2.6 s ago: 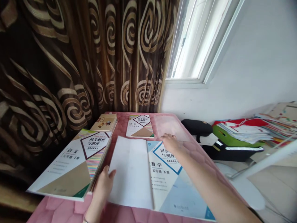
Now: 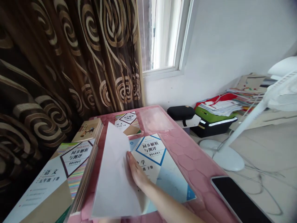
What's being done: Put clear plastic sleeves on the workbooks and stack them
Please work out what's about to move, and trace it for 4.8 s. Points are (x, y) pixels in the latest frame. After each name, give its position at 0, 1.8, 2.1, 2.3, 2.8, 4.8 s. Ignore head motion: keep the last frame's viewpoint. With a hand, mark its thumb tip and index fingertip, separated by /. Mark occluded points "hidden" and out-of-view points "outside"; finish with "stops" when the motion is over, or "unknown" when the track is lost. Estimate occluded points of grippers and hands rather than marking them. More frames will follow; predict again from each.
clear plastic sleeve: (137, 172) (151, 173) (150, 173) (150, 173) (150, 170) (145, 169)

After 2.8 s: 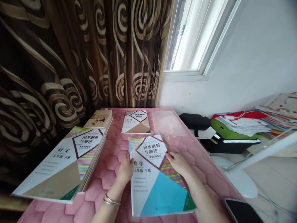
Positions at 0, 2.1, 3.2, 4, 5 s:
blue and white math workbook: (155, 171) (150, 169) (148, 168) (145, 169) (145, 169)
clear plastic sleeve: (155, 171) (150, 169) (148, 168) (145, 169) (145, 169)
right hand: (166, 152)/(167, 160) (163, 151)/(163, 159) (162, 150)/(158, 150) (161, 153)/(160, 157) (161, 154)/(162, 157)

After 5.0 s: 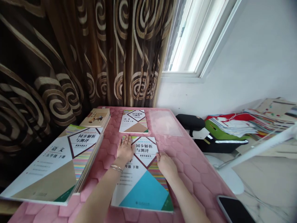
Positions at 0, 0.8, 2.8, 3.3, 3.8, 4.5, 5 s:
blue and white math workbook: (143, 167) (143, 167) (143, 167) (143, 167) (143, 166) (154, 153) (141, 162)
clear plastic sleeve: (143, 167) (143, 167) (143, 167) (143, 167) (143, 166) (154, 152) (142, 162)
left hand: (133, 144)/(131, 137) (146, 194)/(142, 174) (164, 203)/(165, 185) (132, 163)/(130, 152) (132, 163)/(129, 151) (126, 157)/(123, 149) (106, 148)/(109, 146)
right hand: (158, 153)/(159, 156) (158, 154)/(159, 157) (116, 151)/(116, 141) (137, 173)/(136, 157) (157, 162)/(159, 156) (154, 146)/(152, 145) (155, 180)/(143, 173)

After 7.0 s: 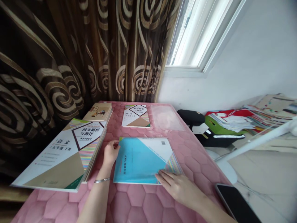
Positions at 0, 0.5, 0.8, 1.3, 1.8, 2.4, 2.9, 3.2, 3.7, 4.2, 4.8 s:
clear plastic sleeve: (145, 159) (139, 141) (136, 119) (143, 129) (143, 129) (143, 129) (143, 129) (142, 130) (140, 126) (141, 132) (146, 138)
left hand: (118, 146)/(119, 142) (114, 142)/(116, 141) (120, 145)/(120, 143) (120, 146)/(121, 143) (124, 148)/(125, 144) (126, 151)/(125, 153) (120, 142)/(118, 141) (118, 130)/(117, 129) (124, 132)/(122, 130) (124, 143)/(118, 130) (125, 142)/(116, 130)
right hand: (167, 181)/(156, 176) (163, 136)/(155, 134) (153, 108)/(149, 110) (143, 144)/(139, 140) (147, 187)/(140, 166) (156, 154)/(155, 157) (130, 157)/(129, 146) (133, 153)/(132, 143) (133, 155)/(130, 145) (131, 158)/(128, 151) (131, 157)/(129, 150)

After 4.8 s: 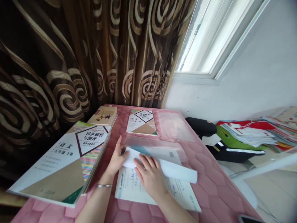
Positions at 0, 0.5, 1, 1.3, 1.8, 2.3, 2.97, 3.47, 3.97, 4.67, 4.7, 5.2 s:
left hand: (129, 151)/(121, 136) (129, 150)/(122, 137) (129, 151)/(122, 137) (129, 151)/(123, 138) (130, 152)/(125, 139) (129, 149)/(123, 138) (130, 149)/(126, 141) (130, 150)/(126, 142) (129, 150)/(128, 144) stops
right hand: (136, 168)/(134, 160) (136, 168)/(133, 160) (135, 169)/(132, 162) (135, 169)/(132, 161) (135, 167)/(132, 160) (174, 150)/(181, 140) (178, 151)/(182, 144) (178, 151)/(180, 145) unknown

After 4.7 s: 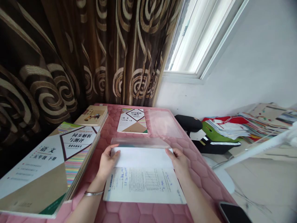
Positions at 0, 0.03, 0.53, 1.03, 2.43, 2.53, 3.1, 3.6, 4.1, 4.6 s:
left hand: (119, 151)/(118, 146) (119, 151)/(118, 146) (119, 152)/(117, 145) (132, 154)/(136, 149) (147, 150)/(148, 150) (147, 150)/(147, 150) (147, 151)/(148, 151) (140, 148)/(141, 147) (111, 150)/(111, 151) (111, 151)/(111, 153)
right hand: (166, 149)/(169, 154) (166, 149)/(169, 154) (165, 149)/(169, 146) (164, 150)/(166, 147) (169, 154)/(168, 154) (169, 153)/(169, 153) (168, 152)/(169, 148) (168, 151)/(167, 150) unknown

